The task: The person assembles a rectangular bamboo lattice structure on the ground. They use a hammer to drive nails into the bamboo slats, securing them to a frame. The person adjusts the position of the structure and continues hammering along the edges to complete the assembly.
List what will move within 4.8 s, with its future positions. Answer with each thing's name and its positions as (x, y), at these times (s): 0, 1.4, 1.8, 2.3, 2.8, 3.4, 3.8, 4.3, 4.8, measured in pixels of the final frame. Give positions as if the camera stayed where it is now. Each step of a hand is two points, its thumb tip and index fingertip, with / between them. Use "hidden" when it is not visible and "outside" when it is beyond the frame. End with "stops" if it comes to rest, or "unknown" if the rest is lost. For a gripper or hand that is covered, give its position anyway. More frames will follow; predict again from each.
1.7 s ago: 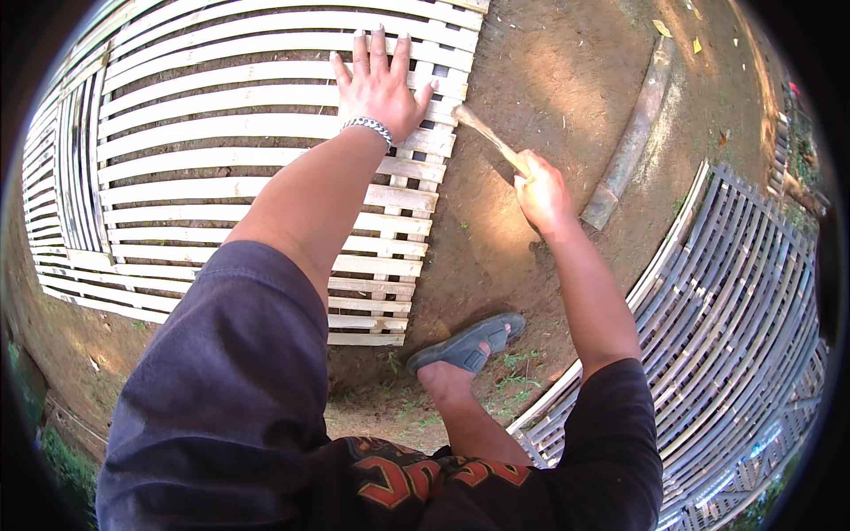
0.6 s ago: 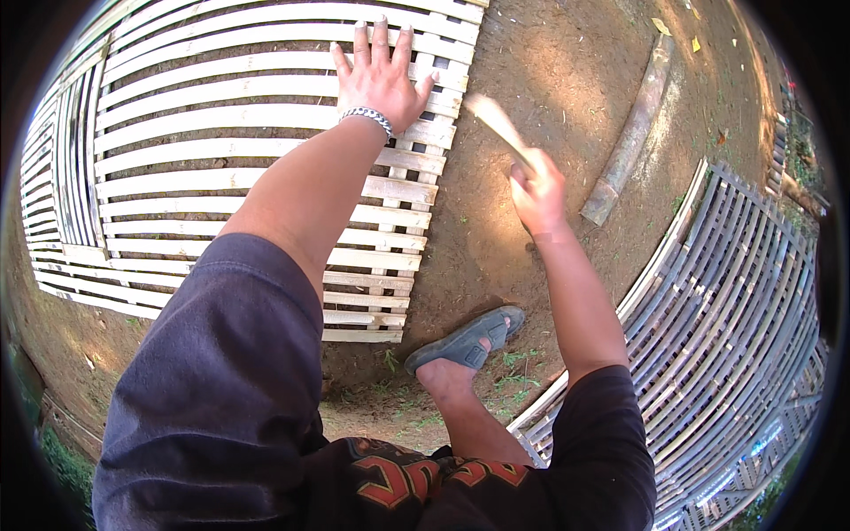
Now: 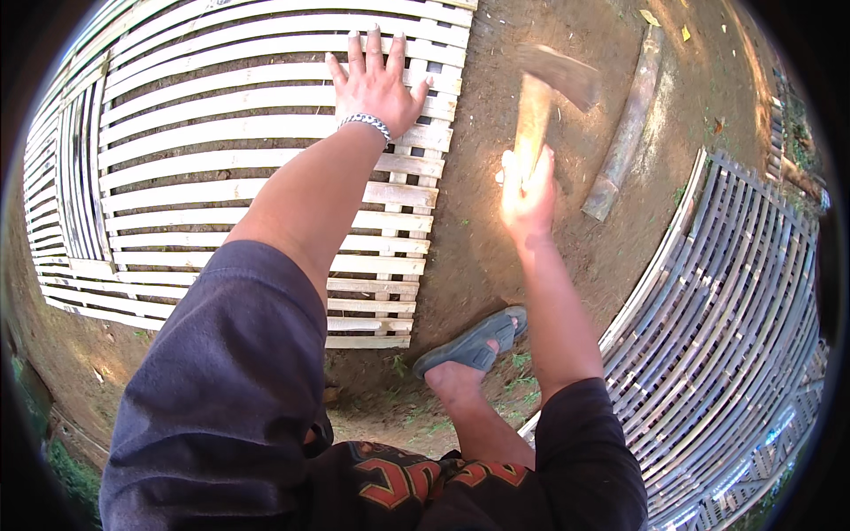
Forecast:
wooden-handled hatchet: (535, 109) (506, 116) (559, 94) (576, 82) (486, 93) (494, 98) (557, 102) (490, 75) (511, 91)
right hand: (507, 158)/(521, 146) (495, 160)/(510, 151) (514, 141)/(533, 125) (515, 121)/(535, 109) (482, 146)/(499, 133) (486, 141)/(502, 134) (521, 157)/(543, 136) (481, 122)/(499, 104) (485, 124)/(501, 116)

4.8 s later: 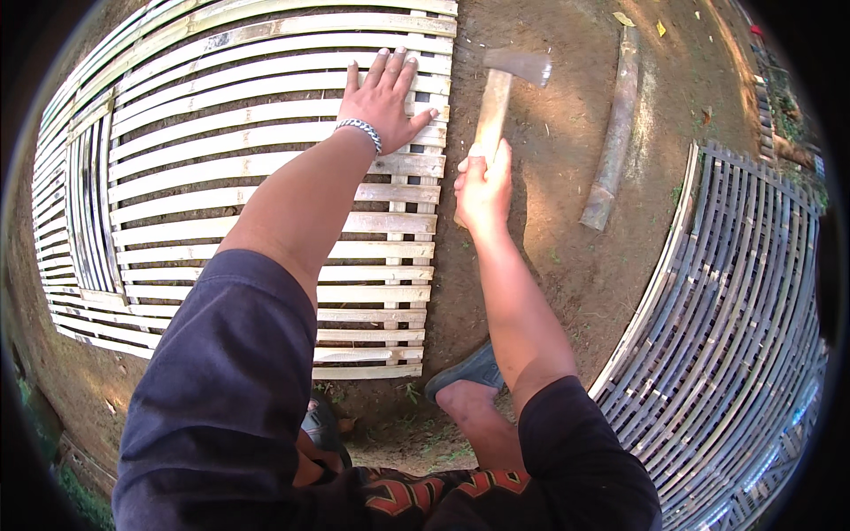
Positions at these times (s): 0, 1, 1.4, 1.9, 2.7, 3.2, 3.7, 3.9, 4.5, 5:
wooden-handled hatchet: (494, 112) (485, 89) (501, 70) (511, 78) (481, 80) (505, 61) (550, 59) (492, 64) (469, 79) (467, 83)
right hand: (473, 147)/(488, 138) (482, 128)/(491, 125) (496, 122)/(510, 116) (485, 129)/(500, 128) (481, 120)/(494, 117) (486, 108)/(502, 106) (509, 87)/(515, 92) (483, 100)/(495, 103) (474, 113)/(484, 117) (463, 111)/(478, 118)

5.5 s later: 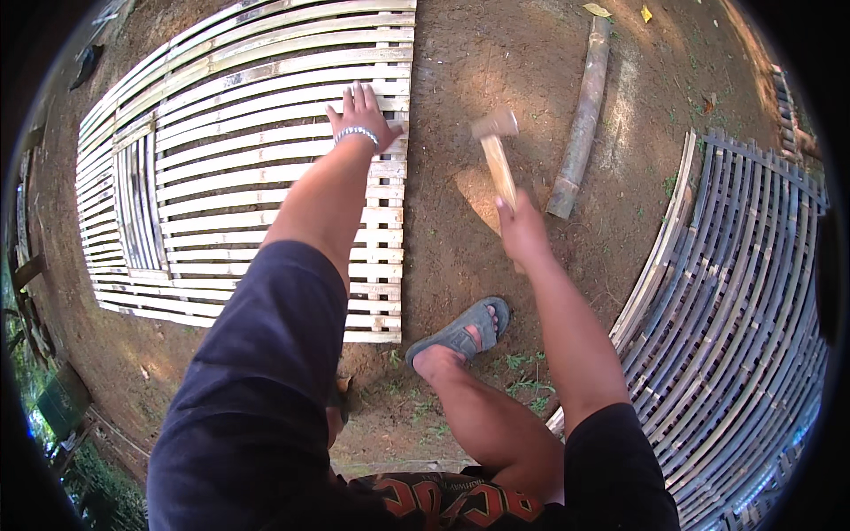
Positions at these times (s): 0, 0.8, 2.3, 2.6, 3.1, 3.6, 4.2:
wooden-handled hatchet: (499, 166) (613, 386) (542, 18) stops
pale bamboo lattice panel: (242, 183) (242, 183) (320, 151) (326, 151) (337, 137) (347, 134) (350, 133)
long dark metal bar: hidden hidden hidden hidden (428, 3) (425, 4) (422, 84)
left hand: (403, 127)/(365, 84) (343, 326)/(311, 309) (375, 226)/(398, 236) (369, 227)/(398, 238) (363, 225)/(379, 243) (362, 232)/(369, 235) (363, 228)/(371, 234)
right hand: (499, 200)/(510, 203) (592, 407)/(599, 396) outside (449, 1)/(449, 4) (423, 14)/outside (414, 14)/(413, 3) outside

